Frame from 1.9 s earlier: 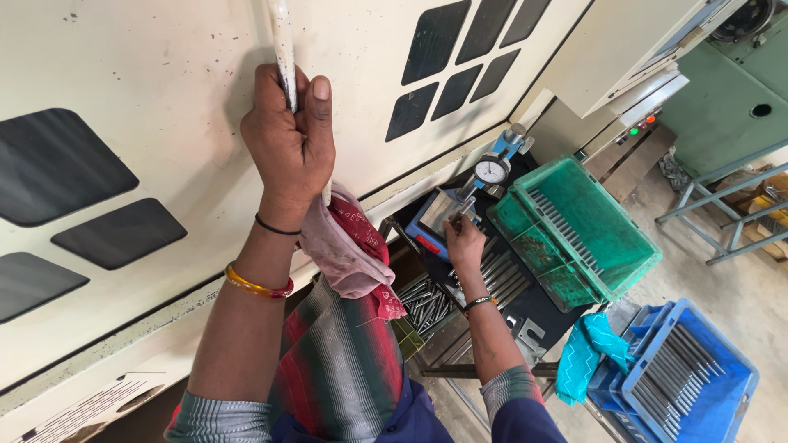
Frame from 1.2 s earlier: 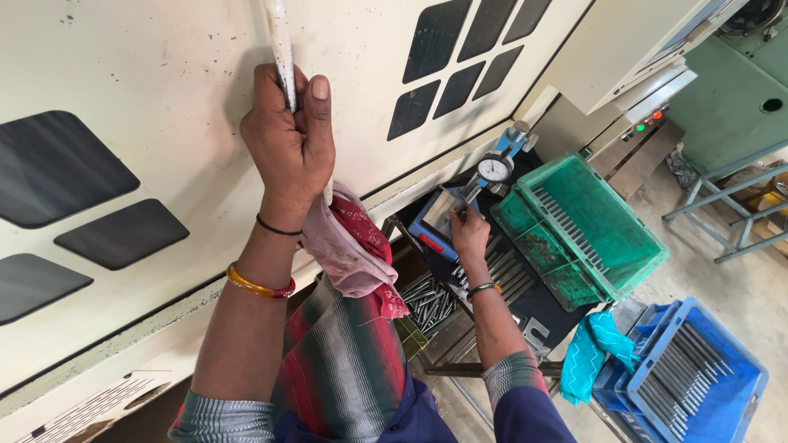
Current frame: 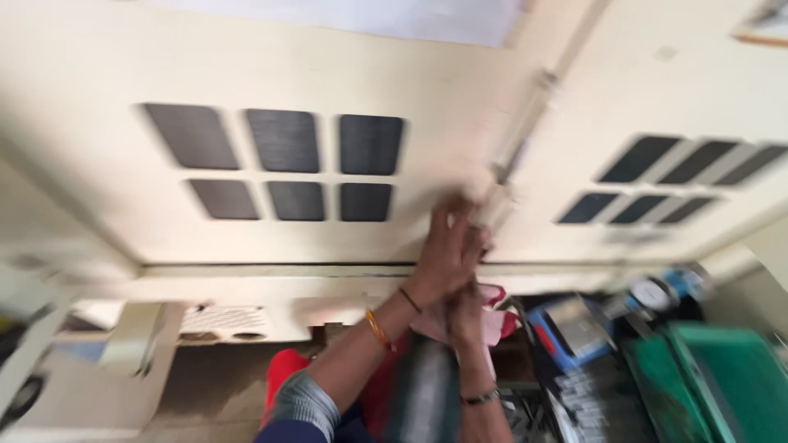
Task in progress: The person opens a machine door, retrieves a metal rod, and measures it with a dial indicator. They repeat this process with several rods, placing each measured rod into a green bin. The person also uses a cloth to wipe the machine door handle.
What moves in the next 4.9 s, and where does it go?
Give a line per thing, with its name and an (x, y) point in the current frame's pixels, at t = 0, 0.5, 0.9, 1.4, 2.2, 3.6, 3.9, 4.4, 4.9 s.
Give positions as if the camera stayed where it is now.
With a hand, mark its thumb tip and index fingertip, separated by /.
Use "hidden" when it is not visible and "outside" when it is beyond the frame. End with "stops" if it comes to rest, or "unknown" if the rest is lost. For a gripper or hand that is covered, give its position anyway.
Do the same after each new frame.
red and pink cloth: (474, 317) (417, 309) (440, 324) (449, 328) (459, 320) (472, 305) (449, 321) stops
steel rod: hidden hidden hidden hidden hidden hidden hidden (597, 393) (616, 391)
left hand: (484, 235)/(475, 202) (442, 325)/(436, 285) (469, 375)/(459, 307) (479, 356)/(489, 321) (466, 306)/(457, 290) (475, 332)/(476, 292) (558, 216)/(533, 157) (601, 127)/(588, 110) (594, 126)/(577, 86)
right hand: (457, 280)/(458, 263) (423, 308)/(418, 289) (442, 311)/(444, 290) (434, 337)/(445, 311) (437, 333)/(455, 306) (490, 333)/(493, 317) (546, 375)/(557, 367) (618, 372)/(624, 381) (657, 378)/(647, 384)

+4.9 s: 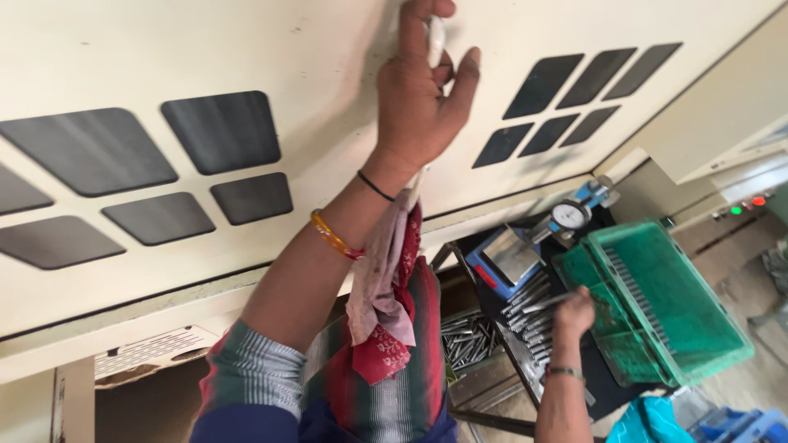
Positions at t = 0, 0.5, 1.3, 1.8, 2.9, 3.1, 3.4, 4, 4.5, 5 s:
steel rod: (552, 302) (538, 290) (436, 183) (454, 182) stops
left hand: (473, 51)/(444, 6) (462, 52)/(429, 2) (461, 59)/outside (457, 65)/(409, 8) (455, 95)/(431, 87) (455, 97)/(431, 88) stops
right hand: (582, 281)/(575, 288) (597, 282)/(558, 290) (413, 180)/(400, 160) (454, 177)/(420, 146) (458, 173)/(426, 149) (459, 174)/(424, 153) (456, 172)/(429, 148) (455, 173)/(430, 158) (454, 173)/(433, 149) (450, 171)/(427, 162)

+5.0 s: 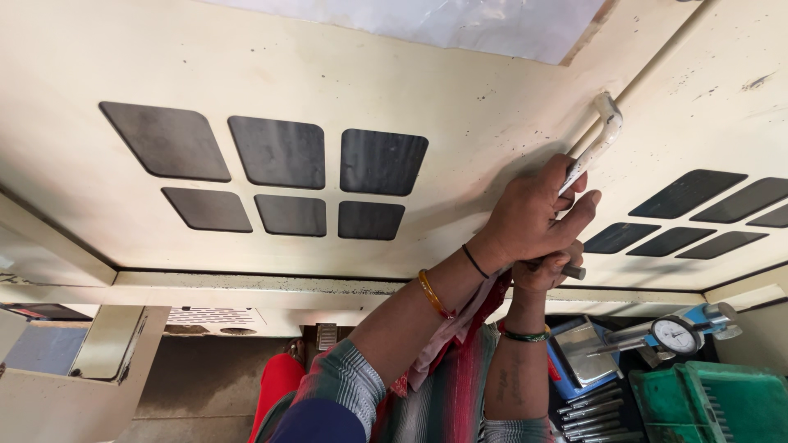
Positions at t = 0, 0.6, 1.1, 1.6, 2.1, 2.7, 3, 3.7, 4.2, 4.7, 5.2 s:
steel rod: (559, 268) (559, 270) (558, 264) (550, 253) (555, 249) (563, 259) (567, 257) (559, 261) stops
right hand: (563, 261)/(535, 240) (567, 262)/(544, 240) (561, 256)/(549, 233) (552, 245)/(544, 229) (555, 239)/(540, 226) (564, 248)/(543, 221) (570, 248)/(554, 216) (568, 252)/(554, 234) stops

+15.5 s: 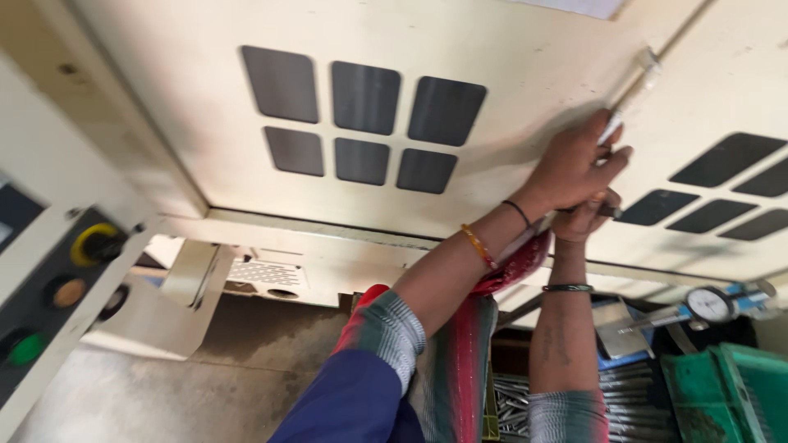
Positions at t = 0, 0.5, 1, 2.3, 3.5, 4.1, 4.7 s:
cream sliding machine door: (392, 81) (321, 78) (184, 64) outside outside stops
steel rod: (597, 208) (568, 206) (561, 187) hidden (346, 59) (341, 53) (328, 53)
steel rod: hidden hidden hidden (335, 60) (350, 95) (318, 99) (320, 113)
left hand: (629, 152)/(614, 130) (568, 137)/(547, 123) (370, 103)/(355, 111) (160, 57)/(130, 49) (146, 57)/(120, 51) (145, 56)/(119, 51) (144, 50)/(117, 49)
right hand: (597, 197)/(584, 189) (599, 191)/(571, 202) (556, 174)/(539, 190) (348, 43)/(361, 71) (374, 58)/(385, 54) (339, 50)/(359, 54) (337, 64)/(343, 57)

